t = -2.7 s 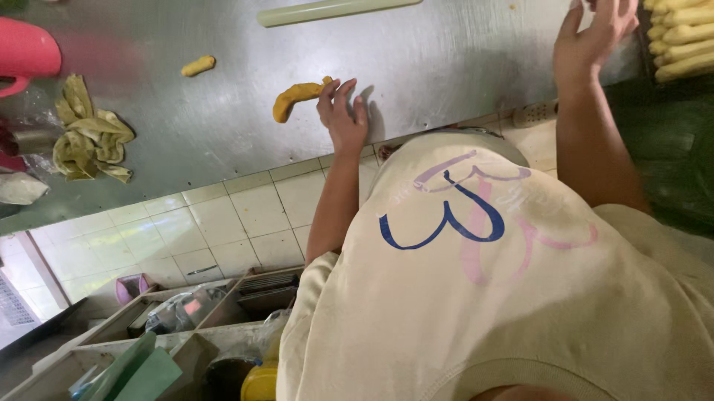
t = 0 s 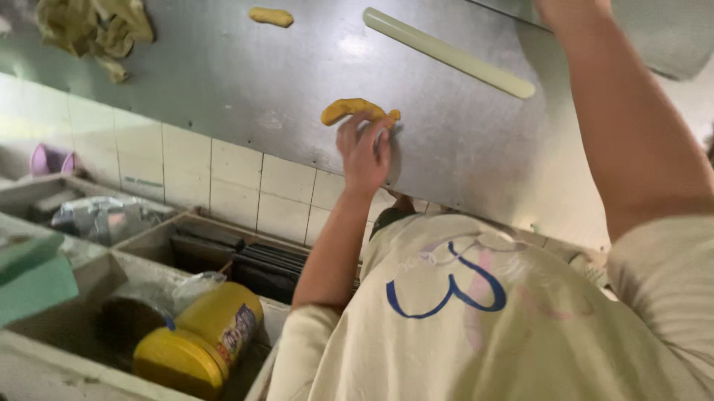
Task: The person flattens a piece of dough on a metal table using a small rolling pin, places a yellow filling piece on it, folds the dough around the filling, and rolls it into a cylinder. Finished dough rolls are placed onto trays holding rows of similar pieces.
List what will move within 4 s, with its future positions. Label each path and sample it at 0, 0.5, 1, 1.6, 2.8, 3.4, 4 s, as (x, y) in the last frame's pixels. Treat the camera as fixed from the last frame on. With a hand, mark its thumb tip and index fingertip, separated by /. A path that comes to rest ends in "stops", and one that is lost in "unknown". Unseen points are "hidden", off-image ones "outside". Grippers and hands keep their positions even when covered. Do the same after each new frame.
pale plastic rolling pin: (448, 52) (457, 76) (520, 154) (502, 207) hidden (436, 54) hidden
small orange filling piece: hidden hidden hidden hidden (432, 121) (470, 141) (508, 160)
left hand: (385, 134)/(387, 119) (444, 73)/(458, 53) (505, 147)/(518, 110) (475, 205)/(479, 173) (388, 126)/(389, 117) (477, 146)/(490, 134) (504, 154)/(507, 144)

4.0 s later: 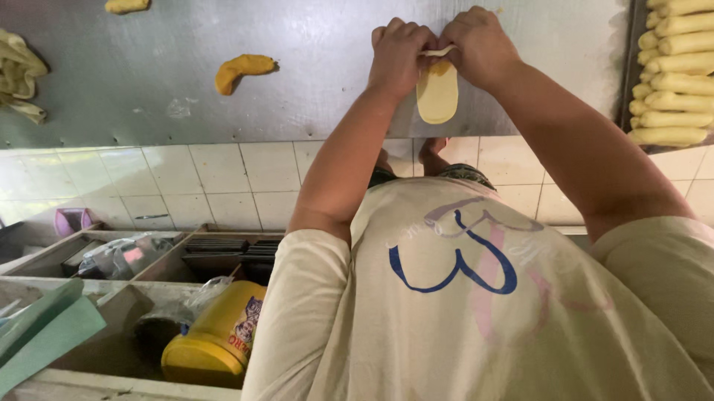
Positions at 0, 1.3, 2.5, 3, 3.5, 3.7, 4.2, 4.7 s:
pale yellow dough piece: (437, 85) (434, 86) (436, 92) (434, 106) (439, 125) (453, 112) (445, 78) (435, 35)
left hand: (431, 62)/(431, 51) (429, 92)/(434, 70) (430, 84)/(426, 56) (424, 108)/(421, 99) (431, 128)/(430, 108) (431, 126)/(431, 96) (371, 91)/(365, 70) (363, 92)/(359, 71)
right hand: (450, 57)/(447, 49) (453, 83)/(440, 70) (441, 87)/(432, 48) (457, 106)/(454, 99) (453, 131)/(452, 112) (467, 124)/(466, 100) (426, 12)/outside outside

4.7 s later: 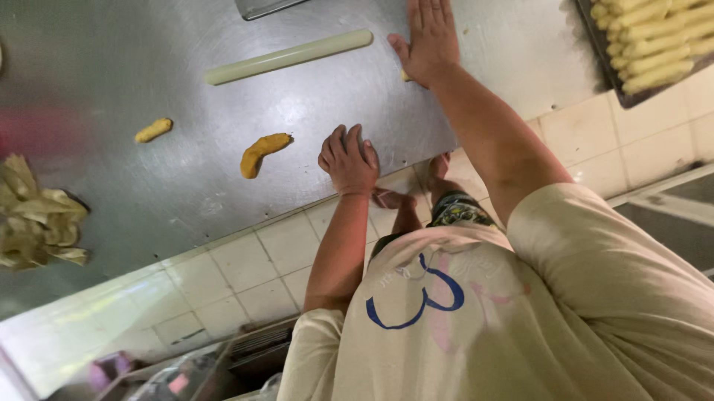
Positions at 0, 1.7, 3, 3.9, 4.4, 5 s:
pale plastic rolling pin: (289, 58) (290, 69) (437, 116) hidden hidden hidden
pale yellow dough piece: hidden hidden (434, 92) (421, 106) (421, 106) (440, 102)
left hand: (366, 144)/(357, 128) (274, 96)/(258, 66) (406, 116)/(386, 84) (299, 144)/(294, 136) (300, 144)/(295, 136) (425, 81)/(418, 67)
right hand: (386, 50)/outside outside (458, 104)/(465, 96) (329, 136)/(315, 122) (431, 94)/(426, 82) (442, 71)/(439, 57)

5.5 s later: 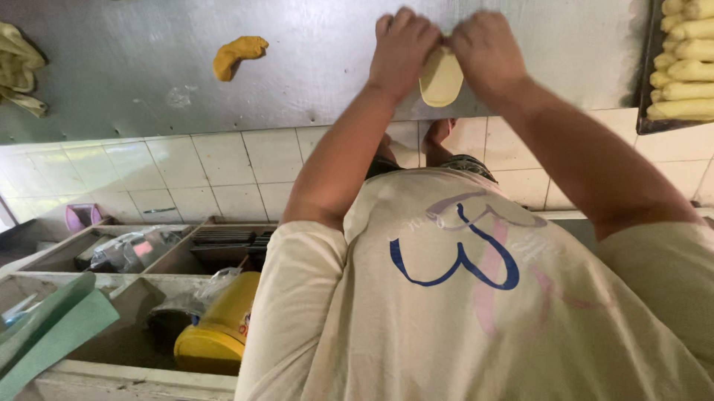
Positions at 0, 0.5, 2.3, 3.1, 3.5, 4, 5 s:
pale yellow dough piece: (442, 74) (452, 69) (436, 71) (441, 94) (461, 90) outside (452, 71)
left hand: (430, 53)/(438, 36) (447, 66)/(451, 40) (433, 59)/(430, 34) (431, 92)/(420, 67) (445, 99)/(449, 73) (380, 67)/(374, 41) (397, 61)/(403, 34)
right hand: (456, 55)/(453, 46) (478, 52)/(478, 48) unknown

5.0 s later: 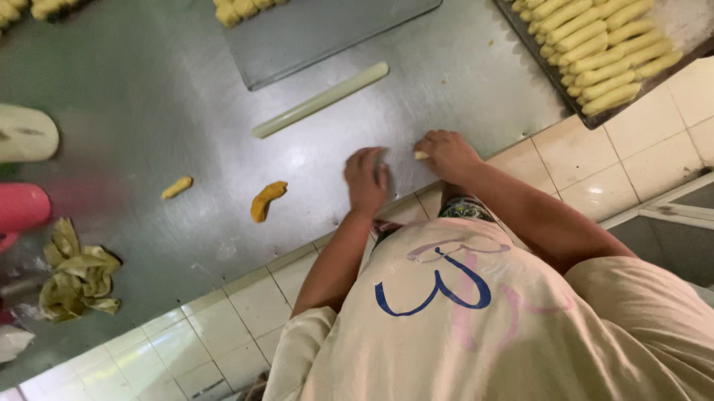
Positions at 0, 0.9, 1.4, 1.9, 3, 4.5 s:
pale plastic rolling pin: (321, 100) (321, 100) (320, 107) (330, 110) (403, 122) hidden
long orange filling log: (267, 197) (267, 197) (267, 197) (267, 197) (267, 197) (307, 200)
pale yellow dough piece: (430, 154) outside hidden hidden hidden hidden
pale yellow dough piece: hidden hidden hidden (408, 17) (400, 132) (400, 148)
left hand: (385, 166)/(381, 147) outside (314, 128)/(308, 109) (325, 130)/(324, 113) (377, 123)/(360, 98) (348, 205)/(321, 180)

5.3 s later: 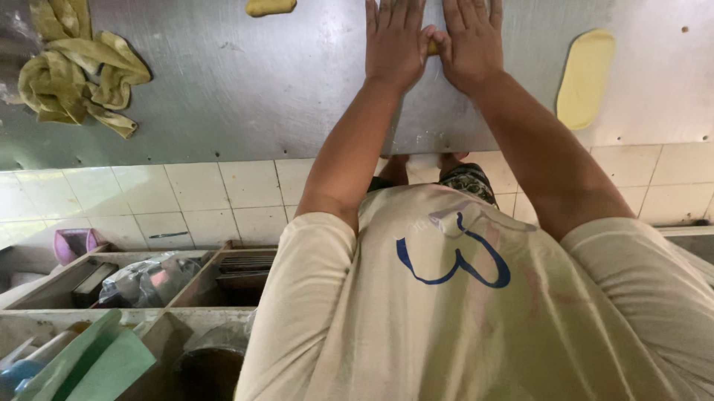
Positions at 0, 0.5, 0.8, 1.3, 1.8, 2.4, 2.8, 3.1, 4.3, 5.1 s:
long orange filling log: (432, 47) (423, 87) (404, 90) (412, 87) stops
pale yellow dough piece: (585, 79) (585, 79) (585, 79) (569, 85) (578, 82) (570, 92) (566, 92) (574, 91) (569, 95) (563, 113)
small orange filling piece: hidden hidden (466, 71) (507, 67) (549, 62) hidden hidden hidden hidden hidden
left hand: (427, 45)/(421, 4) (434, 91)/(435, 71) (427, 92)/(428, 78) (474, 82)/(486, 63) (545, 47)/(549, 31) (532, 102)/(544, 73) (522, 79)/(524, 61) (540, 86)/(552, 69) (532, 86)/(539, 51) (531, 109)/(527, 89)
right hand: (435, 48)/(444, 6) (446, 96)/(449, 78) (472, 79)/(477, 65) (538, 50)/(569, 9) (560, 52)/(563, 34) (566, 72)/(572, 59) (553, 78)/(554, 77) (559, 77)/(553, 67) unknown

